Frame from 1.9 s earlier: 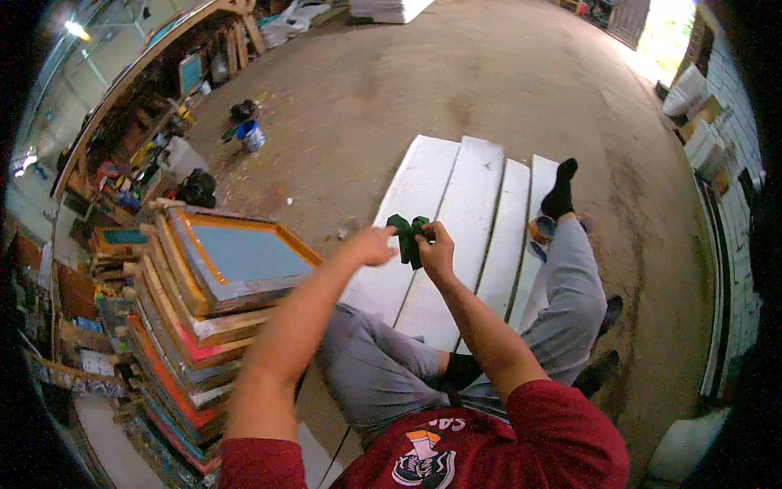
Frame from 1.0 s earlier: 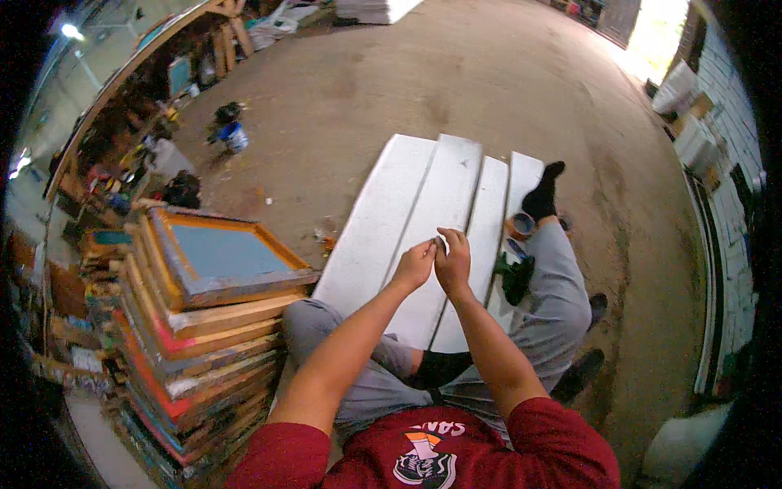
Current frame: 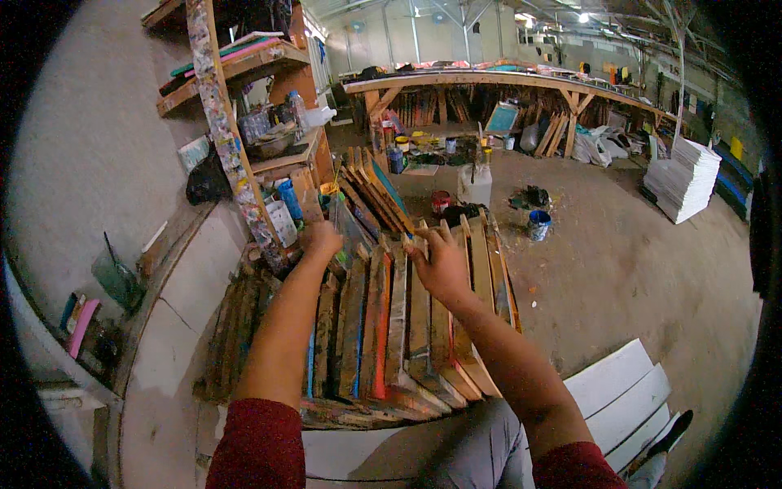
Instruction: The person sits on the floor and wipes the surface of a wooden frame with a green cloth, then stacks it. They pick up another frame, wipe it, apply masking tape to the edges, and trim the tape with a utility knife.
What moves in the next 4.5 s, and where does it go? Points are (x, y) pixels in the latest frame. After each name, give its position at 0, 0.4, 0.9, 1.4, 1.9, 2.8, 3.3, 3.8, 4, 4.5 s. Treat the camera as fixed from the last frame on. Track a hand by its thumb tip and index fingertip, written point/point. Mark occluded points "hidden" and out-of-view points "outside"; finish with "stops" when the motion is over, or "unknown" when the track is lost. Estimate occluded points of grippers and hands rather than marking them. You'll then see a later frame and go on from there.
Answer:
paint-stained wooden frame with reddish mesh: (348, 232) (331, 222) (396, 172) (533, 116) (677, 263) (625, 414) (601, 421) stops
roll of orange-brown tape: (647, 464) (647, 464) (647, 464) (647, 464) (647, 464) (647, 464) (647, 464) (649, 461) (648, 464) (652, 443)
left hand: (339, 235)/(323, 228) (327, 238)/(318, 237) (373, 183)/(360, 182) (505, 131)/(481, 124) (652, 260)/(647, 241) (573, 413)/(581, 408) (532, 438)/(541, 430) (544, 454)/(556, 435) (555, 453)/(563, 437) (625, 420)/(619, 427)
right hand: (411, 247)/(421, 231) (394, 257)/(405, 242) (433, 253)/(444, 235) (526, 245)/(546, 223) (672, 289)/(700, 261) (599, 454)/(604, 449) (554, 473)/(569, 463) (625, 468)/(637, 469) (626, 471)/(635, 472) (619, 460)/(638, 452)

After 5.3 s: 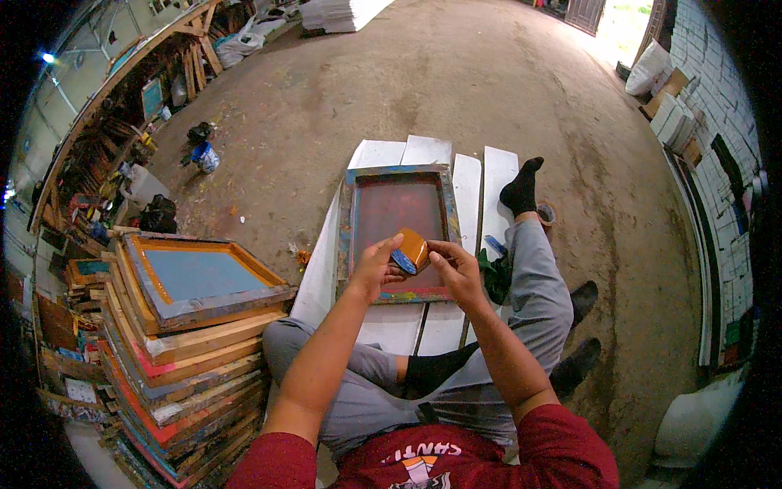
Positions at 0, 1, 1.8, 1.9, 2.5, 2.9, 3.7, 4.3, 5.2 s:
roll of orange-brown tape: (409, 252) (416, 246) (411, 254) (410, 251) (411, 257) (412, 255) (447, 250) (474, 263) (478, 267)
strip of orange-brown tape: hidden hidden hidden hidden hidden (379, 252) (401, 254) (411, 268) (409, 271)
left hand: (397, 236)/(404, 242) (401, 232)/(401, 239) (396, 247)/(402, 255) (400, 243)/(404, 255) (403, 243)/(397, 252) (370, 243)/(365, 248) (371, 251)/(367, 257) (357, 270)/(353, 274) (347, 271)/(340, 274)
right hand: (430, 255)/(429, 242) (429, 257)/(433, 246) (417, 251)/(423, 248) (416, 252)/(422, 249) (414, 282)/(437, 248) (413, 263)/(424, 241) (448, 264)/(444, 239) (470, 277)/(477, 255) (474, 278)/(472, 265)

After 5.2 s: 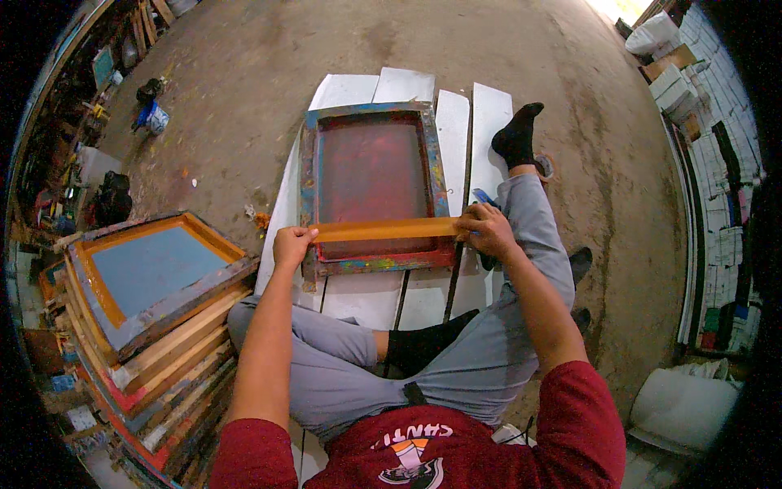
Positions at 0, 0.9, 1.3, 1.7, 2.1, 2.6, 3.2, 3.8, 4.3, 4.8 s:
roll of orange-brown tape: (468, 229) (464, 229) (447, 227) (466, 224) (466, 224) (466, 224) (466, 224) (463, 222) (478, 206) (481, 174)
strip of orange-brown tape: (386, 229) (384, 231) (374, 231) (381, 232) (381, 230) (379, 229) (381, 228) (385, 227) (376, 231) (371, 233)
blue utility knife: (483, 197) (483, 197) (483, 197) (477, 197) (475, 173) (444, 231) (444, 233) (467, 209) (494, 199) (483, 184)
right hand: (461, 237)/(459, 223) (453, 238)/(455, 220) (442, 225)/(449, 209) (485, 196)/(487, 192) (472, 182)/(480, 177) (440, 242)/(447, 220) (439, 248)/(447, 224) (461, 222)/(474, 212) (480, 209)/(492, 203) (466, 185)/(486, 167)

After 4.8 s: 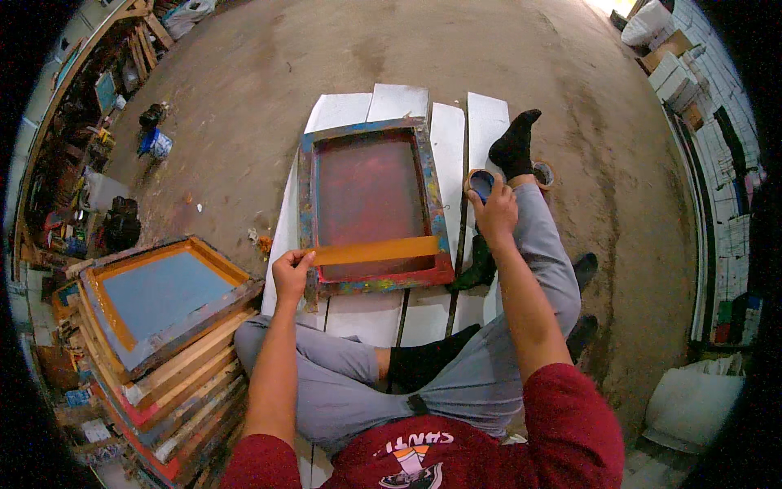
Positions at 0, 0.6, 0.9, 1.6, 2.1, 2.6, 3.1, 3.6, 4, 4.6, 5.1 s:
strip of orange-brown tape: (374, 251) (378, 241) (361, 235) (379, 239) (383, 241) (380, 243) (383, 252) (382, 258) (375, 260) (382, 267) (380, 268)
blue utility knife: (485, 196) (489, 215) stops
left hand: (310, 254)/(307, 255) (317, 251)/(312, 248) (286, 241)/(279, 239) (299, 250)/(293, 241) (311, 251)/(304, 239) (311, 249)/(309, 249) (320, 257)/(316, 258) (319, 264)/(313, 260) (315, 264)/(311, 257) (324, 273)/(323, 271) (322, 275)/(321, 274)
right hand: (467, 198)/(487, 178) (435, 233)/(432, 221) (439, 233)/(439, 221) (462, 226)/(463, 222) (464, 228)/(465, 221) (458, 233)/(461, 231) (455, 244)/(459, 242) (448, 252)/(455, 245) (445, 259)/(445, 251) (445, 262)/(445, 259) (448, 262)/(445, 259)

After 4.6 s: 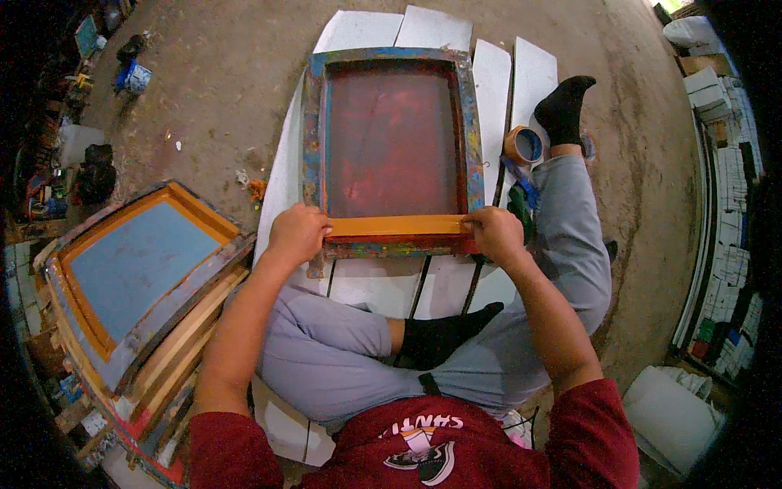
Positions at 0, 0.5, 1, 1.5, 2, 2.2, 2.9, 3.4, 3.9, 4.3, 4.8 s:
left hand: (327, 229)/(325, 226) (324, 232)/(323, 229) (323, 240)/(323, 234) (321, 241)/(320, 238) (328, 241)/(325, 238) (327, 242)/(325, 239) (329, 242)/(326, 240) (331, 239)/(327, 237) (333, 234)/(330, 233) (345, 240)/(340, 220) (351, 266)/(350, 238)
right hand: (470, 227)/(469, 222) (474, 227)/(470, 223) (471, 234)/(465, 230) (471, 236)/(465, 234) (474, 238)/(465, 235) (475, 238)/(467, 236) (476, 236)/(466, 235) (463, 243)/(471, 236) (462, 237)/(471, 231) (450, 243)/(456, 224) (441, 259)/(442, 232)

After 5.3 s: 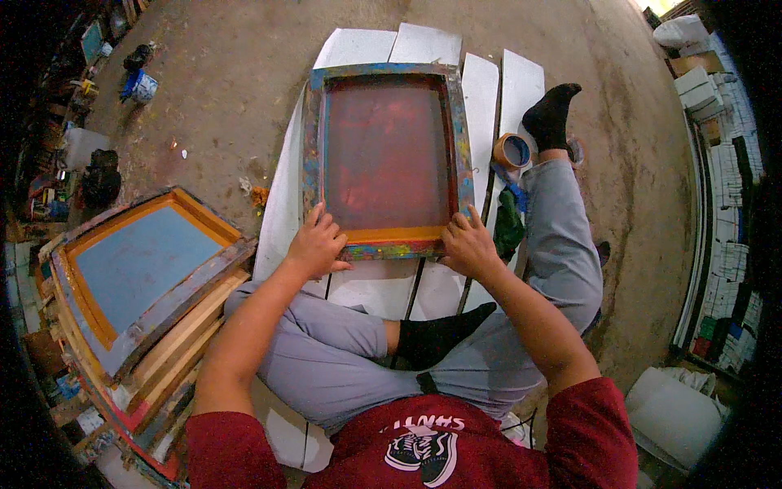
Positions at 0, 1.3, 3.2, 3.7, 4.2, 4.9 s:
green cloth: (507, 225) (373, 233) (380, 236) (402, 234) (429, 226) (345, 226)
left hand: (348, 267)/(335, 241) (318, 224)/(308, 219) (318, 226)/(309, 226) (314, 222)/(305, 220) stops
right hand: (442, 257)/(447, 233) (373, 244)/(384, 242) (386, 257)/(383, 245) (407, 244)/(419, 240) (443, 248)/(439, 234) (350, 275)/(350, 242)

